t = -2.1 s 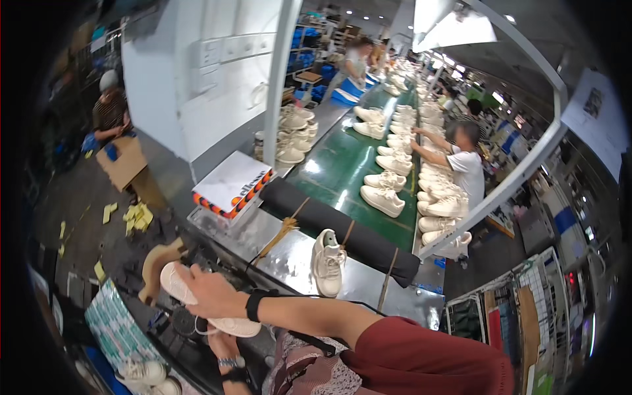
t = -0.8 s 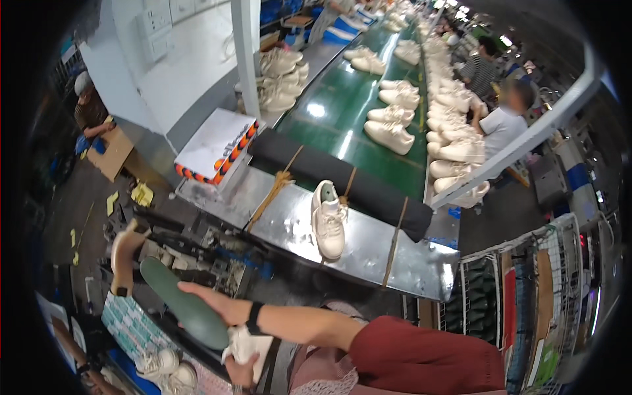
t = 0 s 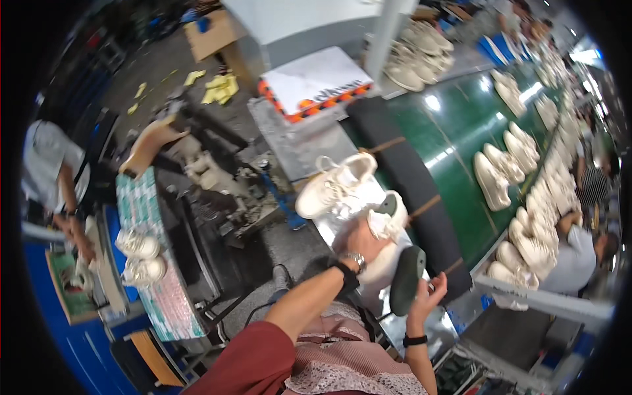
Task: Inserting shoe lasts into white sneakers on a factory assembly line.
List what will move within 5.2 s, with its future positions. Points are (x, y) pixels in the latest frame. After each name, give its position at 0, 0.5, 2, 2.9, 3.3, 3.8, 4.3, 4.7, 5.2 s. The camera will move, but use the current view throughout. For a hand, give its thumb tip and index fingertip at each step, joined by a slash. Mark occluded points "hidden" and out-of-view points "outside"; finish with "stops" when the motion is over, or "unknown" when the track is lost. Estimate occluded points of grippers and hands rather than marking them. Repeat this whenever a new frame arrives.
white sneaker: (334, 185) (334, 185) (334, 185) (349, 166) (463, 157) (488, 164) stops
white sneaker: (381, 237) (242, 208) (251, 281) (339, 201) (437, 184) (475, 180) stops
green shoe last: (406, 279) (410, 273) (410, 273) (410, 273) (410, 281) (401, 291) outside outside hidden
green shoe last: (387, 206) hidden (202, 213) (420, 271) (393, 298) (388, 301) outside outside hidden
left hand: (389, 240)/(368, 219) (210, 208)/(247, 191) (227, 295)/(234, 273) (349, 204)/(339, 185) (445, 189)/(462, 165) (379, 275)/(381, 268) outside outside (297, 373)/(302, 365)
right hand: (422, 281)/(443, 275) (217, 204)/(231, 151) (241, 225)/(233, 229) (402, 268)/(429, 264) (367, 288)/(380, 266) (375, 293)/(373, 307) outside outside outside

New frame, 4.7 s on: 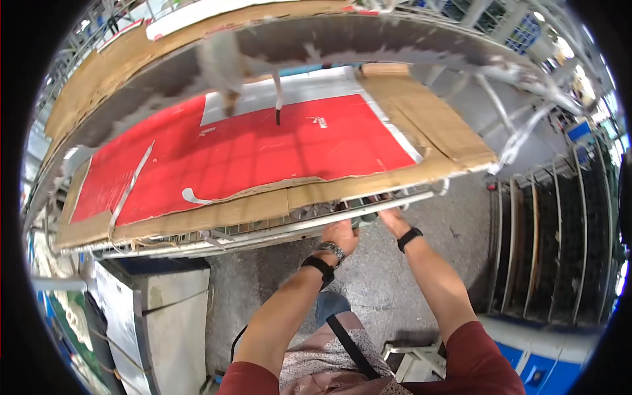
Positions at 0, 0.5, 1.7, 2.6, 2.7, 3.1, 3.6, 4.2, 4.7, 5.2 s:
green shoe last: hidden hidden outside hidden hidden hidden hidden outside outside (120, 360)
left hand: (357, 234)/(347, 210) (267, 388)/(256, 385) outside outside outside outside unknown
right hand: (368, 196)/(371, 189) (333, 222)/(334, 208) outside unknown

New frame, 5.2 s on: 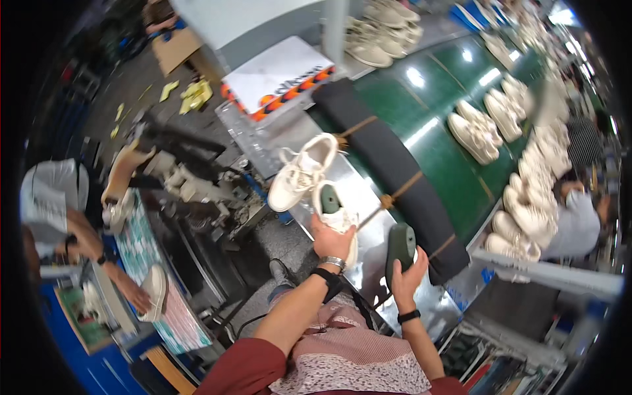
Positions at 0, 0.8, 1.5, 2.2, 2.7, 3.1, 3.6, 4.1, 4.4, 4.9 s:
white sneaker: (301, 173) (301, 173) (301, 173) (301, 173) (301, 173) (319, 154) (470, 145) stops
white sneaker: (334, 219) (162, 237) (183, 229) (228, 303) (297, 249) (319, 194) (441, 155) stops
green shoe last: (400, 254) hidden hidden (406, 267) (406, 267) (406, 267) (406, 267) (387, 299) (383, 362) (432, 347)
green shoe last: (329, 198) hidden hidden (155, 241) (391, 243) (410, 254) (395, 302) (392, 331) (391, 376) (427, 363)
left hand: (354, 229)/(321, 213) (179, 219)/(204, 193) (202, 222)/(230, 205) (219, 307)/(224, 285) (286, 258)/(278, 223) (313, 178)/(309, 152) (388, 187)/(398, 172) (364, 298)/(367, 291) (357, 358)/(367, 346) (426, 349)/(432, 332)
right hand: (401, 262)/(421, 248) (169, 215)/(174, 160) (184, 227)/(162, 179) (191, 223)/(185, 229) (365, 261)/(401, 239) (378, 243)/(400, 232) (358, 287)/(376, 283) (363, 323)/(364, 319) (371, 371)/(369, 375) (416, 361)/(421, 366)

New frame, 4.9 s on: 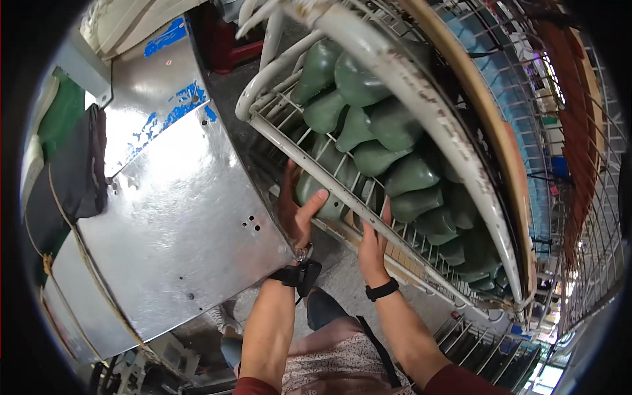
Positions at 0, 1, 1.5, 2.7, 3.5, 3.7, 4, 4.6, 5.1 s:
green shoe last: (321, 183) (313, 207) (298, 217) hidden hidden hidden hidden hidden hidden
left hand: (325, 194)/(298, 167) (320, 228)/(299, 209) (291, 277)/(281, 261) (292, 325)/(283, 315) outside outside outside unknown
right hand: (359, 214)/(381, 196) (370, 195)/(377, 182) (316, 214)/(330, 181) (325, 297)/(315, 286) outside unknown

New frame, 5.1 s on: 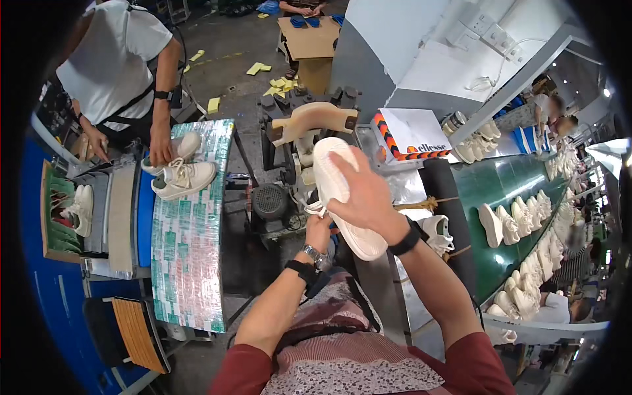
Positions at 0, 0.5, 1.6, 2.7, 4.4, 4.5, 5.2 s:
white sneaker: (348, 197) (349, 211) (358, 239) hidden (412, 223) stops
white sneaker: (436, 235) (436, 235) (436, 235) (432, 254) (310, 259) (307, 267) (412, 253)
green shoe last: hidden hidden (354, 219) hidden (454, 294) stops
green shoe last: (443, 229) (443, 229) (443, 229) (443, 229) (443, 229) (443, 229) (460, 275)
left hand: (333, 213)/(332, 205) (331, 212)/(359, 208) (326, 273)/(318, 255) (396, 240)/(389, 229) (289, 249)/(312, 240) (289, 262)/(307, 248) (415, 255)/(413, 235)
right hand: (341, 198)/(344, 153) (340, 214)/(350, 175) (369, 217)/(343, 209) (461, 254)/(452, 241) (378, 238)/(378, 220) (369, 228)/(363, 216) (463, 285)/(481, 285)

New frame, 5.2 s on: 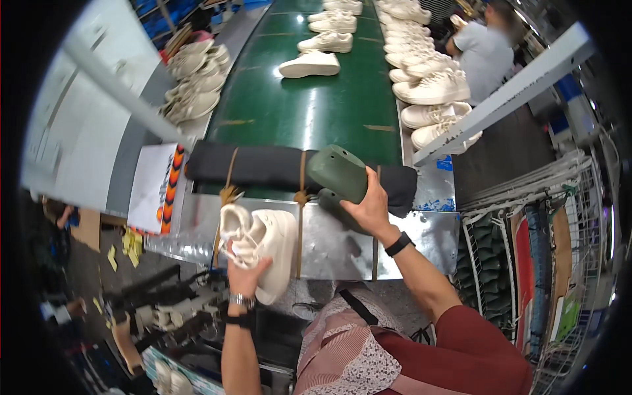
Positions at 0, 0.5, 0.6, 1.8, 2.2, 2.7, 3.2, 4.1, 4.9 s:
white sneaker: (233, 229) (274, 153) (302, 102) hidden (324, 82) stops
white sneaker: (272, 252) (297, 185) (321, 135) hidden (325, 113) stops
white sneaker: (168, 374) (168, 374) (168, 374) (168, 374) (168, 374) (168, 374) (192, 384) (249, 352) (193, 325)
white sneaker: hidden hidden hidden hidden hidden outside (162, 381) (237, 300) (237, 300)
green shoe last: (341, 210) (341, 210) (341, 210) (465, 309) hidden hidden hidden hidden hidden
green shoe last: (341, 175) (342, 248) (339, 249) (469, 322) hidden hidden hidden hidden hidden
left hand: (267, 263)/(249, 248) (291, 194)/(284, 161) (314, 144)/(305, 114) (452, 315)/(456, 296) (435, 312)/(429, 295) outside (184, 392)/outside (241, 375)/(236, 376) (203, 349)/(199, 336)
right hand: (340, 204)/(358, 171) (339, 242)/(328, 226) (346, 249)/(349, 229) (458, 322)/(466, 323) (462, 298)/(467, 299) (308, 339)/(299, 328) (169, 386)/(164, 378) (287, 262)/(287, 246) (176, 357)/(143, 337)

